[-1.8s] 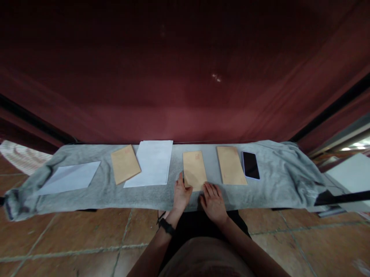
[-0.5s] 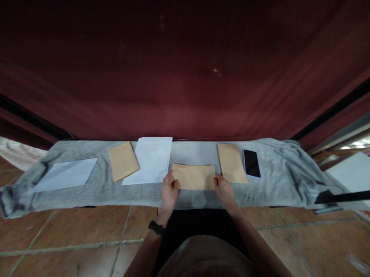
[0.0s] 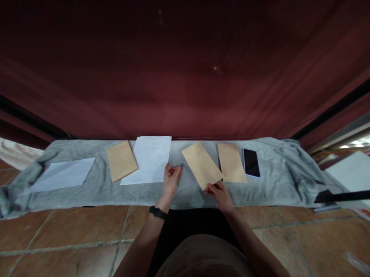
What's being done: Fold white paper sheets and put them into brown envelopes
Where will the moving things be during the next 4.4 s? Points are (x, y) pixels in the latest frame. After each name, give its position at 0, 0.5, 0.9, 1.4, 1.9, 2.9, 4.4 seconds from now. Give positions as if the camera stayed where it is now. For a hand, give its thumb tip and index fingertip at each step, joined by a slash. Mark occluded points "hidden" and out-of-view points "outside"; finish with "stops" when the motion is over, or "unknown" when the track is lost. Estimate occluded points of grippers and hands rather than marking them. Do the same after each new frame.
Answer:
left hand: (180, 168)/(171, 163) (190, 182)/(188, 171) (190, 186)/(192, 176) (202, 200)/(207, 188) (202, 201)/(206, 189) (202, 202)/(206, 189) (196, 192)/(200, 189)
right hand: (208, 184)/(209, 186) (199, 191)/(197, 196) (201, 180)/(196, 170) (195, 161)/(194, 152) (192, 162)/(190, 154) (197, 163)/(197, 153) (200, 198)/(197, 184)

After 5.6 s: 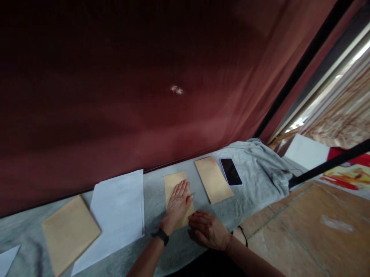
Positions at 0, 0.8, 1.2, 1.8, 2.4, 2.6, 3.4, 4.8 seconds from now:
left hand: (190, 196)/(189, 183) (191, 204)/(190, 191) (193, 219)/(194, 204) (202, 244)/(196, 217) (190, 232)/(195, 223) (182, 220)/(188, 224) (185, 191)/(186, 180) (202, 242)/(199, 216)
right hand: (195, 234)/(187, 227) (195, 226)/(190, 226) (198, 219)/(194, 224) (186, 202)/(182, 197) (181, 199)/(181, 186) (181, 205)/(180, 190) (181, 233)/(179, 239) (184, 198)/(179, 190)

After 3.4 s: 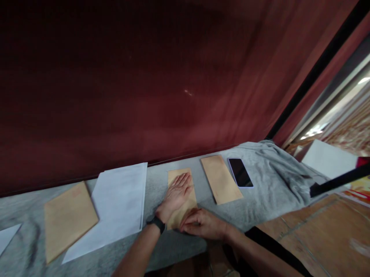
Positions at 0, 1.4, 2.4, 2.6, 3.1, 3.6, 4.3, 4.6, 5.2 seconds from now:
left hand: (190, 188)/(192, 176) (205, 245)/(203, 216) (208, 263)/(210, 225) (208, 263)/(211, 229) (193, 208)/(198, 213) (187, 188)/(188, 178) (193, 188)/(192, 176) (195, 192)/(194, 179) (196, 200)/(197, 186)
right hand: (182, 230)/(180, 238) (188, 194)/(183, 186) (187, 202)/(185, 187) (187, 206)/(183, 191) (188, 214)/(182, 198) (187, 231)/(177, 221) (194, 229)/(186, 220) (191, 223)/(191, 226) (194, 195)/(198, 209)

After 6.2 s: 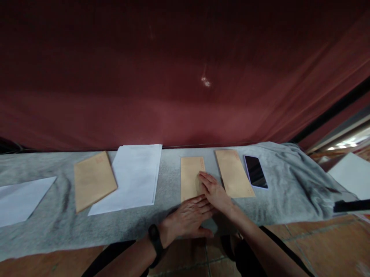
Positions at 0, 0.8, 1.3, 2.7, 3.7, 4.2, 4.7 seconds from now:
brown paper envelope: (194, 182) (194, 183) (192, 184) (193, 187) (195, 184) (194, 174) (193, 176)
left hand: (214, 236)/(220, 210) (214, 252)/(222, 218) (212, 250)/(217, 219) (196, 234)/(202, 210) (188, 213)/(194, 208) (190, 199)/(195, 198) (193, 193)/(190, 194)
right hand: (203, 185)/(197, 176) (186, 181)/(185, 170) (191, 177)/(197, 165) (201, 223)/(204, 202) (211, 211)/(206, 204) (214, 189)/(210, 181) (201, 196)/(199, 195)

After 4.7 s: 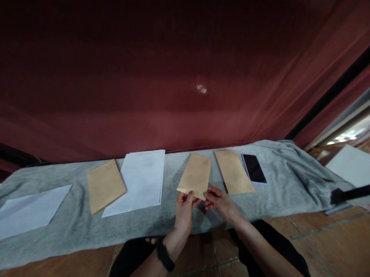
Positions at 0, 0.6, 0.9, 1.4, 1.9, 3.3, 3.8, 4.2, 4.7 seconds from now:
left hand: (195, 191)/(193, 192) (211, 209)/(209, 194) (204, 205)/(206, 191) (202, 179)/(201, 167) (204, 172)/(203, 162) (193, 197)/(192, 183) (194, 203)/(194, 188) (210, 230)/(205, 202) (208, 234)/(199, 203)
right hand: (203, 193)/(201, 192) (210, 195)/(205, 193) (210, 198)/(207, 187) (196, 215)/(197, 197) (196, 215)/(196, 197) (203, 219)/(208, 199) (206, 217)/(209, 199) (207, 217)/(206, 199) (205, 221)/(207, 201)

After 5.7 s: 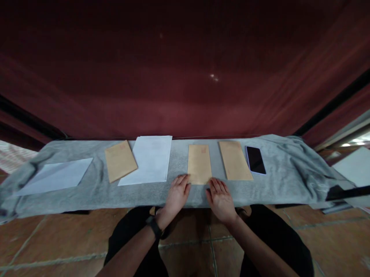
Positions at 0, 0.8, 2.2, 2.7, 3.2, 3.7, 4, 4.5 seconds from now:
left hand: (189, 185)/(191, 177) (197, 172)/(197, 167) (192, 181)/(190, 169) (206, 177)/(207, 168) (210, 160)/(209, 152) (209, 159)/(209, 151) (209, 164)/(210, 156) (208, 175)/(210, 165)
right hand: (208, 191)/(208, 181) (208, 178)/(207, 169) (210, 181)/(208, 173) (205, 184)/(202, 173) (205, 184)/(202, 174) (206, 186)/(201, 177) (208, 187)/(201, 180) (211, 193)/(202, 186)

